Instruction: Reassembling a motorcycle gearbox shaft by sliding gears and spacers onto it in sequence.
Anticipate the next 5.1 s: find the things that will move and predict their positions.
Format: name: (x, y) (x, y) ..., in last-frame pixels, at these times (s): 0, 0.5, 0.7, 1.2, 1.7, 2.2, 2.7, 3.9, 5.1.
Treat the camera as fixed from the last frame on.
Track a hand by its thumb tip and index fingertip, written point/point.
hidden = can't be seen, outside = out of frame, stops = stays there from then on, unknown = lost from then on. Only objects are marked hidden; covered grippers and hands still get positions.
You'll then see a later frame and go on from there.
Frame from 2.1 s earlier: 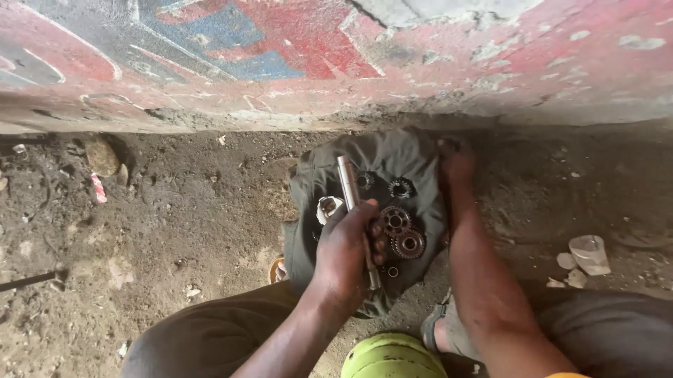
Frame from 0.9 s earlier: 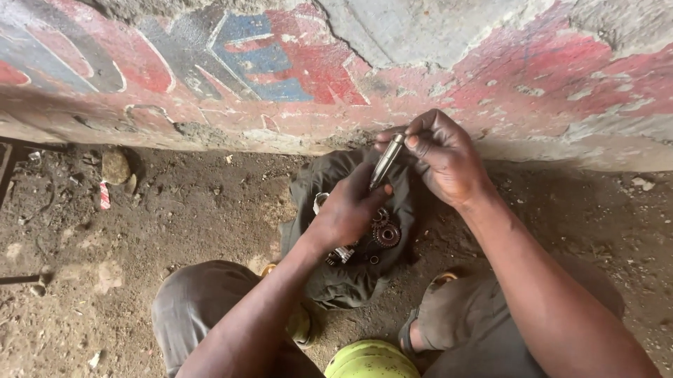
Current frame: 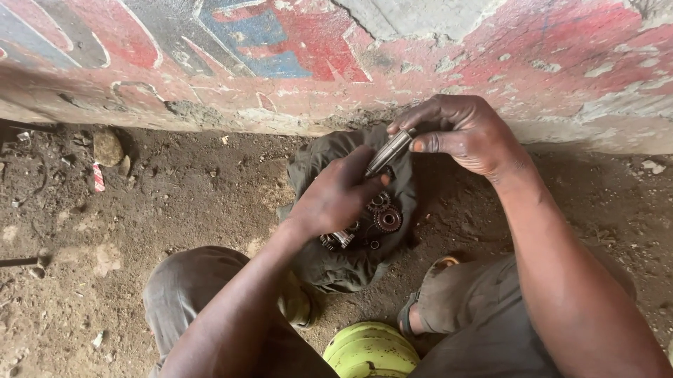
left hand: (388, 180)/(377, 170) (373, 182)/(367, 174) (387, 182)/(372, 176) (375, 180)/(366, 173) (375, 180)/(365, 176) (394, 182)/(389, 178) (404, 188)/(396, 196) (402, 185)/(391, 191) (386, 188)/(374, 124)
right hand: (411, 148)/(401, 128) (406, 149)/(392, 131) (407, 152)/(392, 132) (403, 152)/(388, 131) (402, 155)/(388, 135) (408, 153)/(398, 132) (404, 163)/(393, 140) (393, 177)/(387, 150) (368, 167)/(361, 156)

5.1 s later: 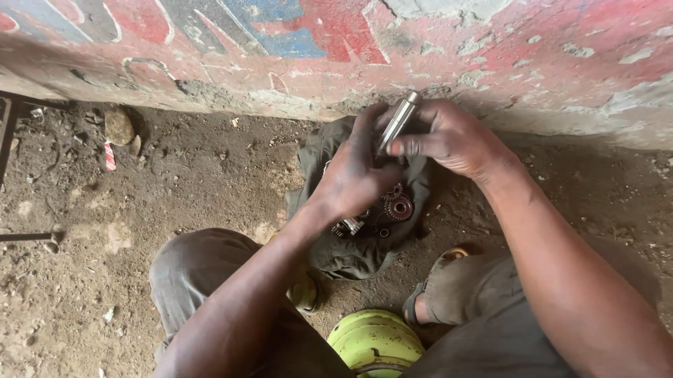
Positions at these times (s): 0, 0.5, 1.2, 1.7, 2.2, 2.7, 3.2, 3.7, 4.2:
splined steel gearbox shaft: (382, 149) (396, 144) (358, 142) (353, 147) (358, 149) (355, 140) (357, 139) (354, 142) (349, 138)
flat steel washer: hidden hidden (380, 154) (387, 152) (403, 144) (394, 133) (390, 139) (386, 136) (383, 135)
thin steel spacer ring: hidden hidden hidden (371, 169) (377, 171) (376, 160) (388, 143) (397, 132) (407, 125)
left hand: (401, 173)/(392, 107) (389, 131)/(401, 132) (356, 117)/(366, 133) (347, 126)/(358, 142) (349, 131)/(363, 146) (347, 120)/(366, 128) (347, 123)/(371, 132) (344, 122)/(367, 135) (341, 121)/(364, 134)
right hand: (383, 152)/(376, 140) (389, 117)/(398, 125) (430, 103)/(430, 109) (388, 142)/(383, 137) (405, 130)/(405, 122) (398, 136)/(402, 131) (390, 152)/(398, 146) (403, 134)/(398, 123) (408, 131)/(408, 116)

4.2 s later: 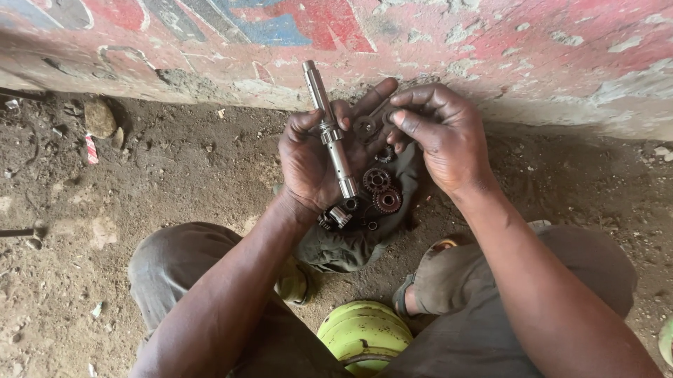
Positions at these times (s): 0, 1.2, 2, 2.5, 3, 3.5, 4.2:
splined steel gearbox shaft: (329, 130) (320, 128) (307, 122) (313, 125) (325, 121) (327, 119) (331, 119)
flat steel washer: (364, 127) (338, 140) hidden hidden (349, 133) (351, 129) (357, 124)
thin steel spacer ring: (390, 117) (380, 125) (363, 162) (357, 177) stops
left hand: (320, 112)/(344, 126) (323, 109)/(326, 121) (306, 103)/(314, 115) (310, 104)/(319, 119) (317, 101)/(329, 119) (322, 102)/(334, 121) (330, 101)/(342, 120)
right hand: (393, 122)/(392, 107) (385, 126)/(382, 118) (364, 173)/(357, 168) (370, 136)/(358, 131) (373, 109)/(373, 107) (363, 117)/(363, 115) (362, 124)/(368, 111)

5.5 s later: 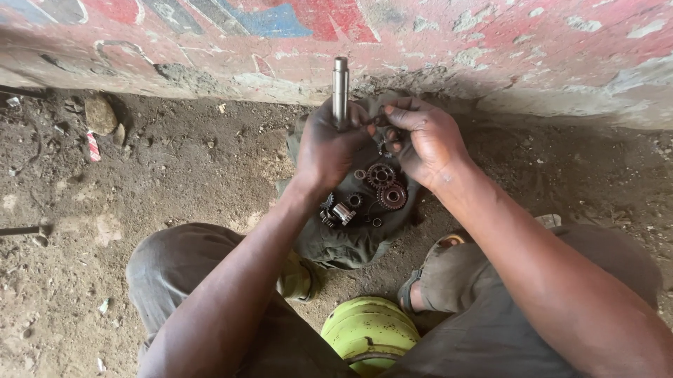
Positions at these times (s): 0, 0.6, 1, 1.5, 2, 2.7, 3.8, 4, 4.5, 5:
splined steel gearbox shaft: (340, 118) (358, 130) (350, 132) (356, 146) (363, 127) (341, 125) (328, 122) (328, 123) (360, 136) (360, 128)
flat steel washer: (372, 128) (368, 150) (366, 161) (364, 171) stops
thin metal pick: hidden hidden (393, 98) (405, 98) (388, 106) (382, 106) (366, 107) (363, 108) (390, 89) hidden
left hand: (374, 129)/(357, 124) (369, 132)/(376, 125) (377, 150)/(367, 135) (371, 160)/(367, 156) (361, 117)/(378, 111) (375, 126)/(361, 110) (363, 118)/(348, 106) (363, 118)/(347, 109) (385, 130)/(383, 126) (369, 129)/(374, 129)
right hand: (377, 109)/(382, 104) (388, 112)/(394, 113) (406, 97)/(409, 99) (408, 100)/(408, 91) (392, 104)/(392, 98) (388, 106)/(385, 98) (397, 88)/(377, 94) (380, 103)/(372, 104) (405, 89)/(407, 88) (392, 106)/(398, 83)

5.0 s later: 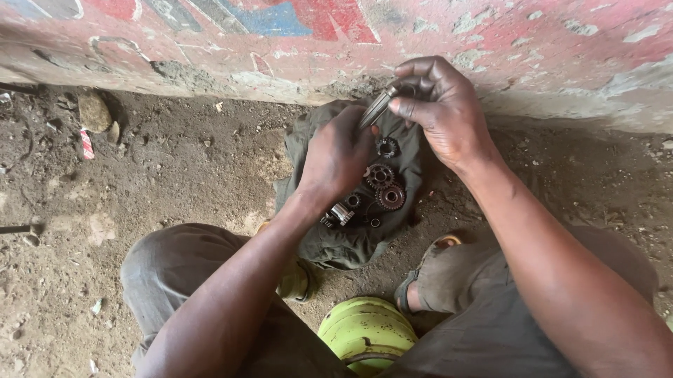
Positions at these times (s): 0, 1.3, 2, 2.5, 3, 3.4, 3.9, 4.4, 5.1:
splined steel gearbox shaft: (362, 127) (366, 144) (352, 128) (363, 141) (364, 142) (364, 148) (364, 149) (358, 143) (354, 134)
left hand: (371, 129)/(375, 128) (370, 104)/(397, 129) (346, 88)/(372, 137) (363, 94)/(382, 146) (364, 96)/(383, 153) (363, 99)/(388, 151) (359, 98)/(386, 141) (367, 98)/(378, 136) (364, 98)/(380, 87)
right hand: (394, 106)/(401, 83) (383, 135)/(386, 106) (422, 68)/(385, 88) (383, 123)/(375, 98) (383, 120)/(372, 103) (385, 120)/(372, 106) (383, 118)/(367, 105) (381, 116)/(373, 102) (378, 161)/(372, 166)

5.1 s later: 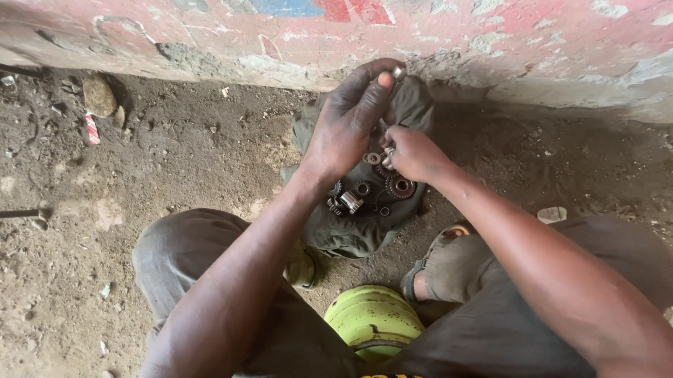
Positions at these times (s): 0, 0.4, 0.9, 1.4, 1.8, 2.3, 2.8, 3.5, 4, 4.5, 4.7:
splined steel gearbox shaft: (373, 118) (368, 114) (376, 114) (382, 119) (380, 120) (377, 118) (374, 117) (371, 118) (396, 136) (390, 152) (393, 154)
thin metal pick: hidden hidden hidden hidden hidden hidden hidden (396, 132) (445, 84) (434, 100) (438, 103)
left hand: (386, 79)/(401, 69) (379, 76)/(395, 66) (386, 79)/(403, 71) (395, 84)/(409, 77) (393, 83)/(409, 79) (393, 81)/(407, 75) (389, 78)/(403, 70) (384, 79)/(400, 69) (414, 105)/(429, 84) (408, 104)/(424, 100) (412, 107)/(430, 96)
right hand: (391, 149)/(384, 154) (388, 164)/(386, 164) (397, 150)/(391, 153) (386, 206)/(380, 209) (386, 190)/(373, 196) (385, 190)/(381, 197) (387, 188)/(380, 194) (398, 125)/(397, 122) (462, 83)/(468, 78) (447, 96)/(451, 95) (451, 100)/(454, 102)

